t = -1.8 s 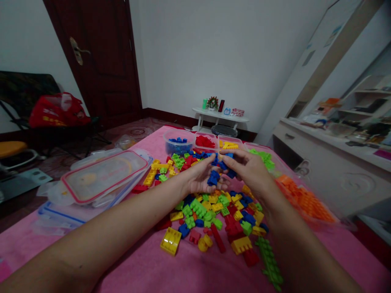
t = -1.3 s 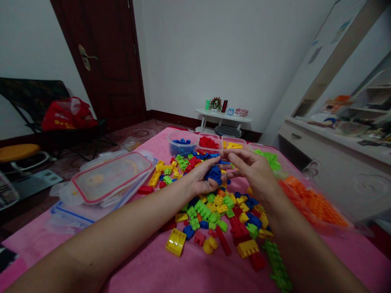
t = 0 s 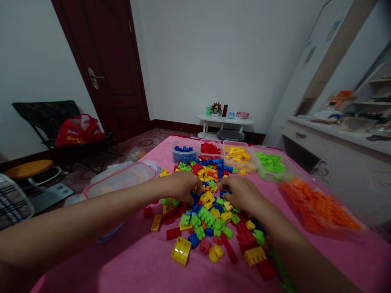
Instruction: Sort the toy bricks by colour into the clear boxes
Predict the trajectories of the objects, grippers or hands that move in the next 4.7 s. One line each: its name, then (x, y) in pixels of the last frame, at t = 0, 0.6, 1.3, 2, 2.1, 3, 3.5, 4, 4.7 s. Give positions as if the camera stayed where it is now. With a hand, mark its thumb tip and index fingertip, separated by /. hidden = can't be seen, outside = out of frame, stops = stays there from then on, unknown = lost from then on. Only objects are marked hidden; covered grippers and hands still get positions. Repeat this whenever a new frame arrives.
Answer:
handful of blue bricks: (194, 196) (202, 167) (215, 176) (228, 187) (228, 188) hidden hidden hidden (225, 184)
small blue brick: (222, 194) (233, 169) (229, 169) hidden hidden hidden hidden hidden hidden
left hand: (191, 205)/(198, 196) (201, 163)/(207, 162) (204, 188)/(204, 187) (229, 170)/(239, 181) (227, 169)/(239, 181) (227, 175)/(231, 171) (227, 186)/(218, 193) (226, 193)/(236, 189) (224, 164)/(236, 175)
right hand: (226, 195)/(221, 191) (240, 161)/(232, 159) (228, 173)/(237, 183) (228, 163)/(233, 175) (222, 167)/(226, 174) (257, 204)/(243, 194) (245, 184)/(241, 182) (242, 193)/(235, 190) (226, 174)/(223, 164)

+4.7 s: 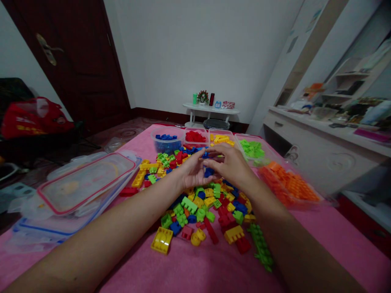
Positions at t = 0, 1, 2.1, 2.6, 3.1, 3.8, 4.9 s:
handful of blue bricks: (208, 171) hidden (186, 138) hidden hidden hidden hidden
handful of red bricks: hidden hidden hidden hidden (195, 168) (206, 166) (205, 162)
left hand: (208, 151)/(219, 161) (209, 178)/(213, 177) (190, 128)/(193, 130) (184, 135)/(186, 134) (190, 171)/(204, 167) (205, 169)/(201, 170) (207, 154)/(208, 156)
right hand: (209, 161)/(206, 151) (222, 177)/(216, 173) (221, 146)/(219, 147) (218, 156)/(214, 155) (223, 170)/(210, 156) (217, 173)/(217, 169) (216, 154)/(214, 147)

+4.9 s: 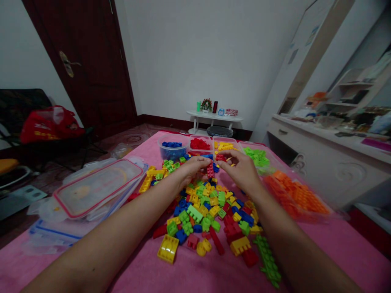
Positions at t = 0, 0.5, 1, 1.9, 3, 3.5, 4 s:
right hand: (221, 162)/(219, 155) (218, 162)/(219, 157) (225, 167)/(223, 163) (217, 189)/(214, 185) (213, 166)/(211, 164) (218, 168)/(212, 163) (222, 179)/(219, 175)

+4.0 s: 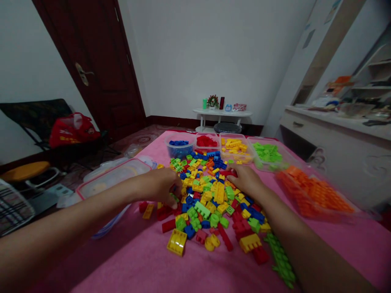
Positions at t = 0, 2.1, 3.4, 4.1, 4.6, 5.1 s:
right hand: (230, 176)/(226, 172) (240, 144)/(237, 142) (233, 170)/(226, 163) (229, 175)/(219, 167) (237, 178)/(230, 175) (242, 175)/(239, 169)

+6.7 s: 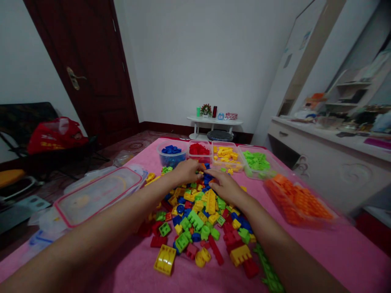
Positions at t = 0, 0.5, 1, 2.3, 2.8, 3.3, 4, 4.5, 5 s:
left hand: (202, 175)/(204, 172) (201, 183)/(208, 179) (197, 183)/(203, 182) (201, 160)/(210, 169) (207, 186)/(209, 185) (203, 186)/(207, 187) (205, 190)/(205, 186) (209, 168)/(212, 173) (206, 169)/(209, 170)
right hand: (212, 183)/(204, 172) (210, 188)/(205, 182) (212, 190)/(205, 184) (210, 169)/(204, 157) (214, 190)/(206, 184) (219, 183)/(213, 179) (227, 193)/(221, 189) (228, 182)/(224, 181) (216, 167)/(212, 165)

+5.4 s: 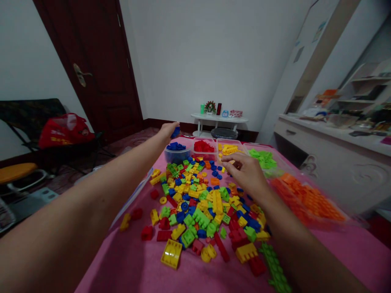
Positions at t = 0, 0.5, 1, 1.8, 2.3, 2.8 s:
small green bricks: hidden (223, 192) (215, 197) (221, 172) (220, 173) hidden
left hand: (182, 124)/(181, 127) (209, 164)/(211, 164) (197, 202)/(208, 193) (203, 205)/(209, 194) (202, 200)/(211, 197) (216, 168)/(216, 165)
right hand: (225, 163)/(221, 162) (226, 197)/(219, 190) (220, 202)/(214, 200) (219, 174)/(217, 175) (218, 175)/(215, 175) unknown

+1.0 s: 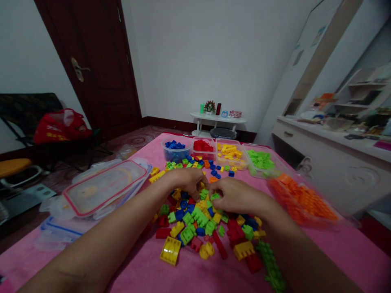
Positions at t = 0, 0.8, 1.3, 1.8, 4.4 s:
small green bricks: (214, 196) (221, 171) (219, 172) hidden hidden
left hand: (196, 200)/(207, 193) (202, 203)/(209, 193) (201, 199)/(210, 196) (216, 167)/(216, 165) (219, 209)/(228, 197)
right hand: (219, 201)/(213, 199) (219, 173)/(217, 175) (218, 174)/(215, 174) unknown

